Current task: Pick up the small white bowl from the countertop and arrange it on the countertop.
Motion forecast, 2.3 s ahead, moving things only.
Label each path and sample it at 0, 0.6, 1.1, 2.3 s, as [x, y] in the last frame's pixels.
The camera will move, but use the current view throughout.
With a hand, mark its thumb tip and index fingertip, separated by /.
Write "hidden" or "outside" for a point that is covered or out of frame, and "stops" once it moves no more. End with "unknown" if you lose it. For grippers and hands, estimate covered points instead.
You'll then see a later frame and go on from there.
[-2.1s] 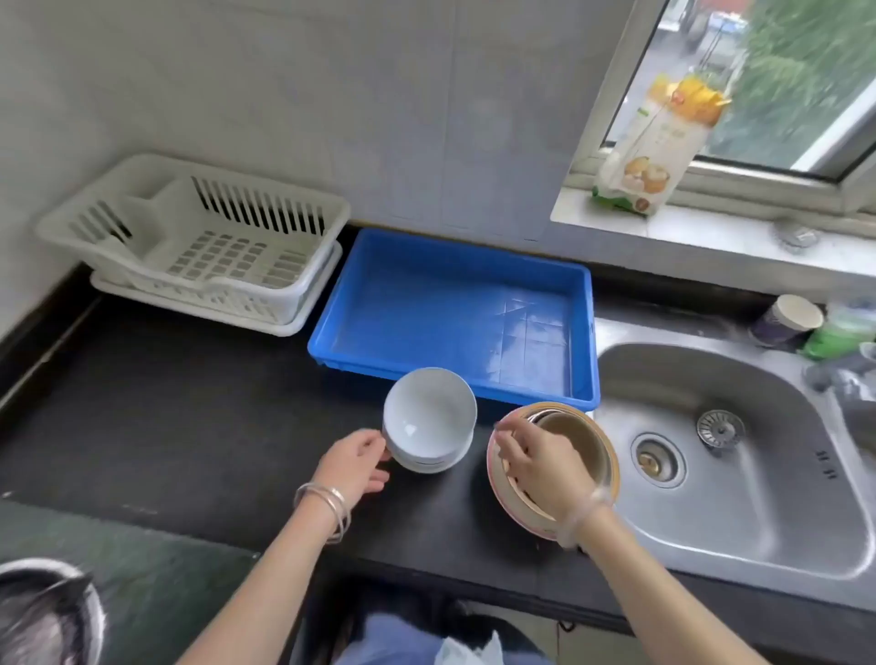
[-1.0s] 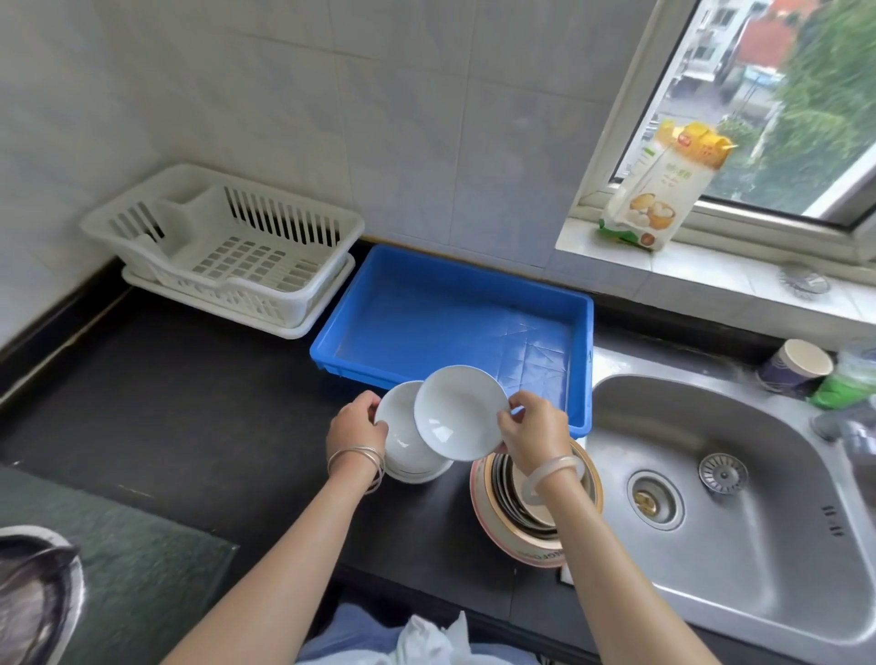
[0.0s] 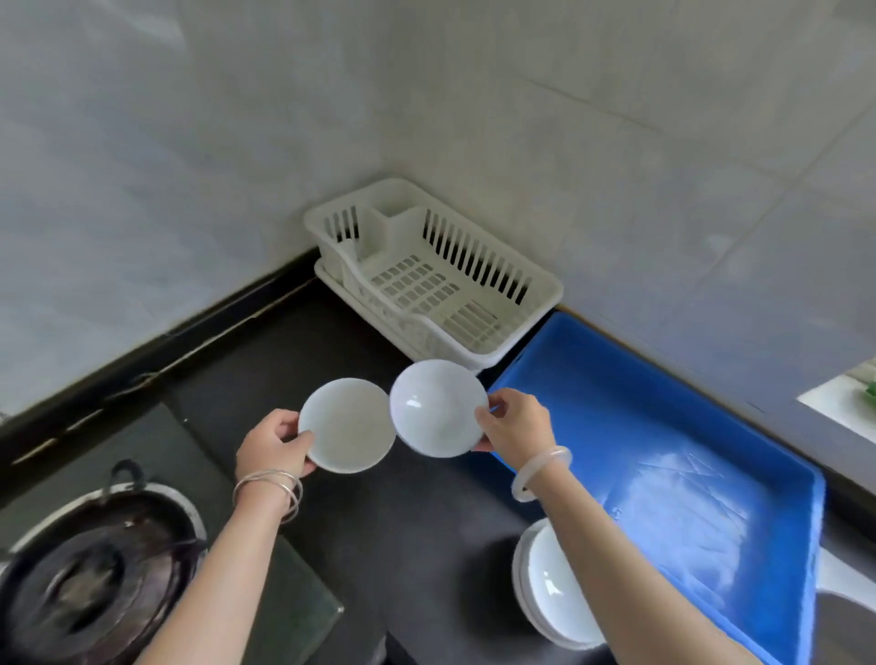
small white bowl: [439, 409] [332, 335] [309, 319] [290, 296]
small white bowl: [348, 425] [253, 365] [237, 345] [230, 333]
left hand: [307, 435]/[309, 421] [228, 388]/[221, 378] [220, 370]/[210, 363] [227, 364]/[211, 359]
right hand: [484, 410]/[478, 414] [365, 348]/[366, 342] [338, 332]/[338, 327] [317, 307]/[323, 307]

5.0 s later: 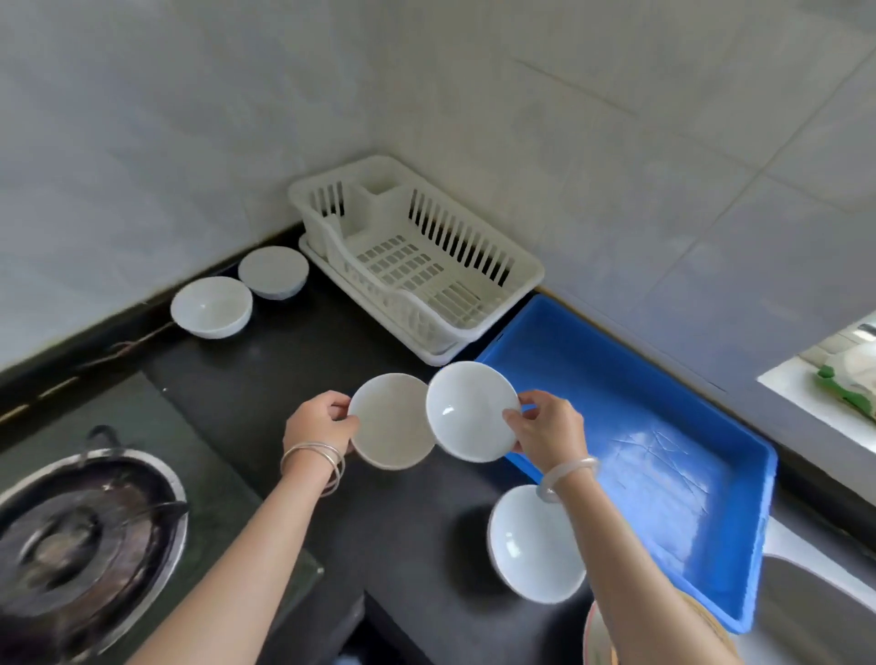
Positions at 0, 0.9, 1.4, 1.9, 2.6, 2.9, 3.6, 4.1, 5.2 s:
small white bowl: [472, 411] [327, 326] [324, 328] [314, 312] stops
small white bowl: [391, 421] [255, 361] [252, 361] [255, 359] stops
small white bowl: [537, 543] [537, 543] [537, 543] [537, 543] [537, 543] [537, 543] [525, 535] [553, 529] [394, 385]
wider white bowl: hidden hidden hidden hidden hidden hidden hidden [504, 545] [305, 423]
left hand: [350, 418]/[355, 404] [223, 380]/[216, 370] [224, 380]/[216, 373] [229, 380]/[220, 372] [250, 400]/[241, 390] [346, 427]/[356, 417] [493, 531]/[494, 511] [496, 535]/[493, 510] [264, 446]/[258, 427]
right hand: [510, 410]/[508, 407] [357, 334]/[354, 327] [350, 339]/[353, 334] [337, 328]/[344, 320] [355, 332]/[349, 333] [457, 402]/[442, 407] [580, 548]/[587, 546] [615, 540]/[610, 538] [429, 388]/[427, 382]

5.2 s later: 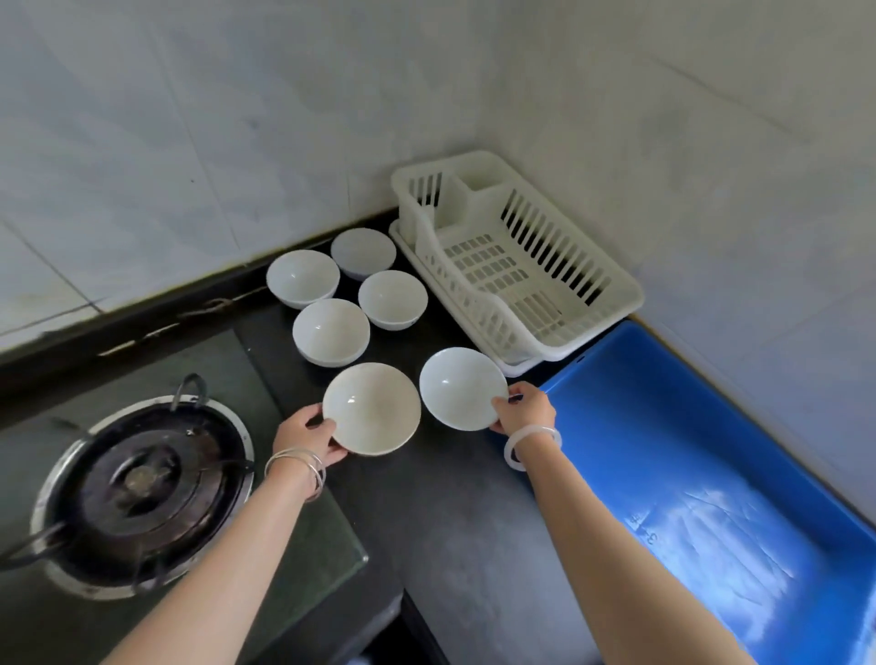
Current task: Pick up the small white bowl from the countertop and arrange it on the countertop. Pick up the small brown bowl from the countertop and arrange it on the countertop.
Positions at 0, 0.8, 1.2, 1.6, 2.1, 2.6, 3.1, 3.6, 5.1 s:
small white bowl: [463, 388] [444, 371] [436, 356] stops
wider white bowl: [371, 409] [365, 400] [364, 394] stops
small brown bowl: outside outside outside outside outside outside outside outside [507, 470]
small brown bowl: hidden hidden hidden hidden hidden hidden hidden outside [430, 495]
left hand: [332, 425]/[328, 404] [333, 422]/[330, 407] [334, 420]/[327, 406] [334, 424]/[326, 409] [462, 499]/[466, 491] outside outside outside [387, 494]/[391, 501]
right hand: [501, 400]/[500, 394] [472, 387]/[475, 384] [461, 377]/[462, 373] [458, 373]/[458, 371] [567, 476]/[552, 466] outside outside outside [548, 480]/[540, 470]

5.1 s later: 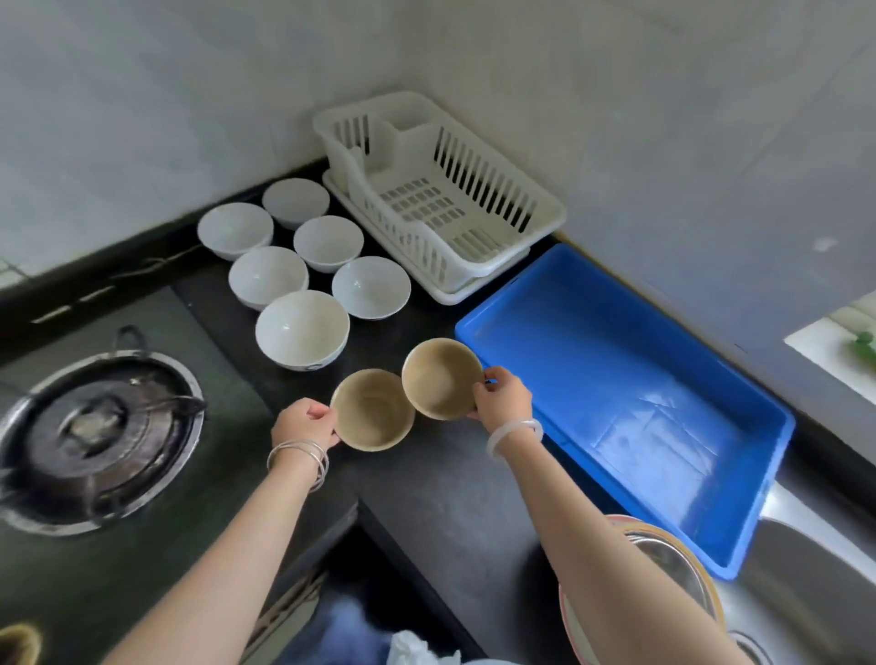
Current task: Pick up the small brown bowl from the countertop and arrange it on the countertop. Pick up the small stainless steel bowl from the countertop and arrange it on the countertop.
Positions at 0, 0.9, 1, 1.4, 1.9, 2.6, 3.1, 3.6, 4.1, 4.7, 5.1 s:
small brown bowl: [442, 378] [401, 346] stops
small brown bowl: [372, 410] [347, 396] stops
small stainless steel bowl: [671, 576] [671, 576] [671, 576] [671, 576] [671, 576] [676, 624] [724, 646] [745, 661] [703, 574] [491, 434] [457, 407]
small stainless steel bowl: hidden hidden hidden hidden hidden hidden [625, 599] [635, 612] [586, 522] [416, 475] [398, 467]
left hand: [332, 414]/[334, 417] [311, 408]/[311, 405] [313, 407]/[311, 401] [309, 407]/[315, 401] [509, 488]/[516, 479] [612, 563]/[624, 542] [614, 554]/[620, 537] [630, 560]/[641, 566] [548, 494]/[555, 486] [374, 466]/[375, 458] [357, 460]/[360, 451]
right hand: [483, 385]/[476, 378] [430, 359]/[434, 349] [430, 359]/[433, 351] [453, 366]/[449, 359] [643, 512]/[629, 508] [703, 630]/[726, 649] [751, 664]/outside outside [736, 583]/[738, 575] [526, 446]/[521, 442] [492, 420]/[491, 411]

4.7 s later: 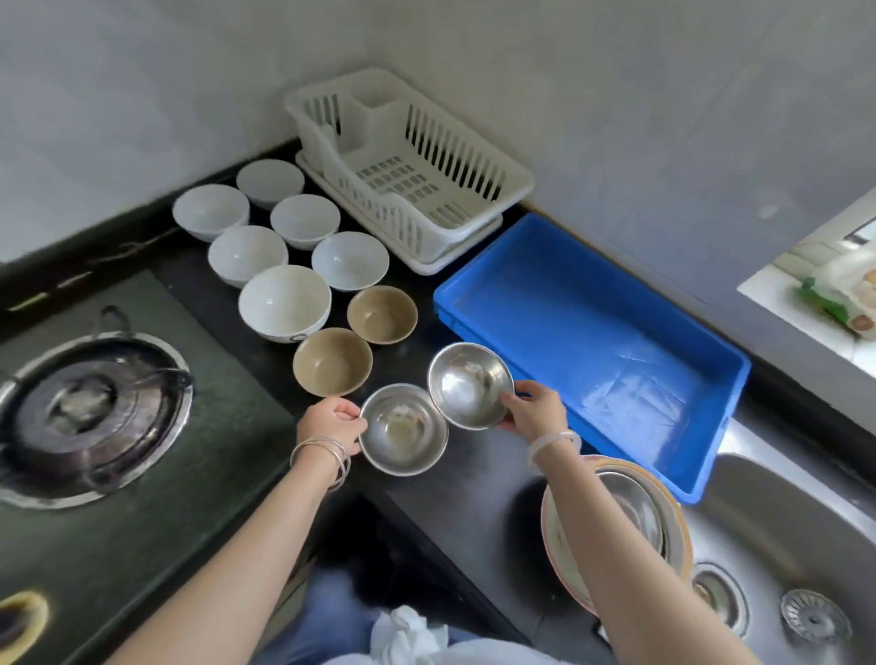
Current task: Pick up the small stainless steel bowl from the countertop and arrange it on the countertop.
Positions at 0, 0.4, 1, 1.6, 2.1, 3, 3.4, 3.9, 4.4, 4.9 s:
small stainless steel bowl: [471, 385] [439, 368] [430, 363] stops
small stainless steel bowl: [402, 429] [386, 425] stops
small stainless steel bowl: [630, 514] [630, 514] [630, 514] [630, 514] [630, 514] [621, 529] [661, 539] [698, 551] [723, 541] [617, 443]
small stainless steel bowl: hidden hidden hidden hidden hidden hidden [590, 535] [608, 529] [622, 517] [524, 481]
left hand: [362, 424]/[363, 415] [346, 421]/[348, 411] [341, 410]/[347, 411] [351, 396]/[355, 385] [581, 487]/[576, 460] [585, 492]/[582, 475] [590, 476]/[580, 476] [585, 485]/[594, 468] [607, 458]/[608, 460] [495, 431]/[500, 431]
right hand: [505, 397]/[500, 394] [473, 379]/[472, 372] [460, 374]/[464, 370] [500, 390]/[495, 384] [679, 553]/[676, 555] [666, 554]/[665, 568] [701, 576]/[704, 589] [733, 596]/[736, 615] [761, 585]/[767, 588] [655, 464]/[662, 466]

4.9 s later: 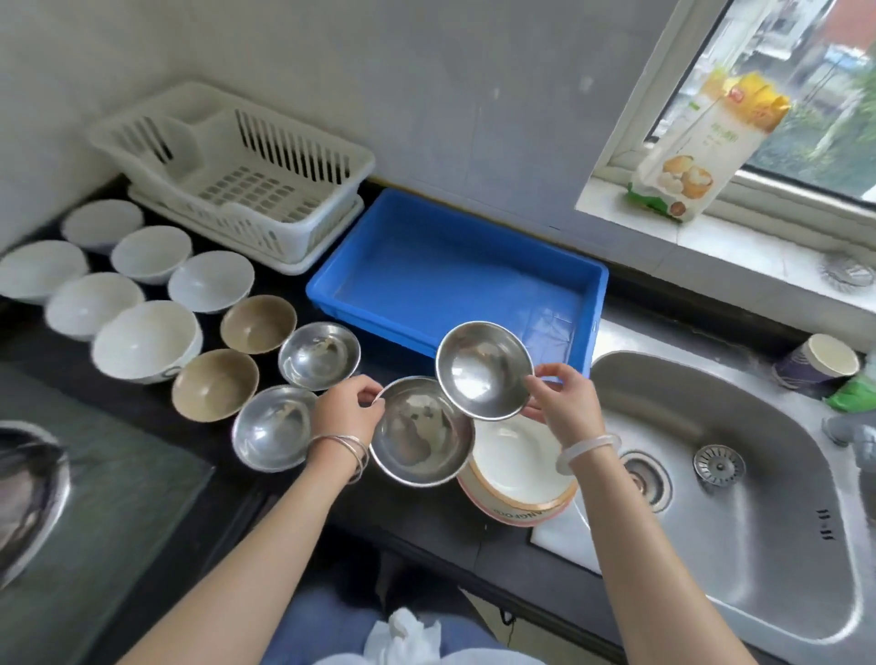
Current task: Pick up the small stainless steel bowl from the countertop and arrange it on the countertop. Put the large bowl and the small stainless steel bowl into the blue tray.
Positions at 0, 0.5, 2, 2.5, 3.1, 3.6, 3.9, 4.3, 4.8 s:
small stainless steel bowl: [485, 370] [398, 382] [392, 376] stops
small stainless steel bowl: [420, 432] [370, 467] [354, 451] stops
large orange-rimmed bowl: [521, 458] [521, 458] [521, 458] [499, 439] [549, 437] [618, 542] [614, 550] [615, 549] [624, 550]
left hand: [381, 397]/[386, 394] [339, 426]/[341, 428] [449, 405]/[448, 393] [453, 411]/[455, 413] [499, 394]/[511, 395] [570, 493]/[574, 486] [568, 504]/[572, 495] [569, 504]/[572, 484] [476, 421]/[474, 397]
right hand: [525, 378]/[529, 377] [438, 376]/[434, 376] [574, 444]/[583, 425] [546, 464]/[543, 462] [602, 483]/[587, 484] [676, 600]/[672, 587] [668, 604]/[665, 592] [678, 593]/[677, 586] [552, 440]/[559, 434]

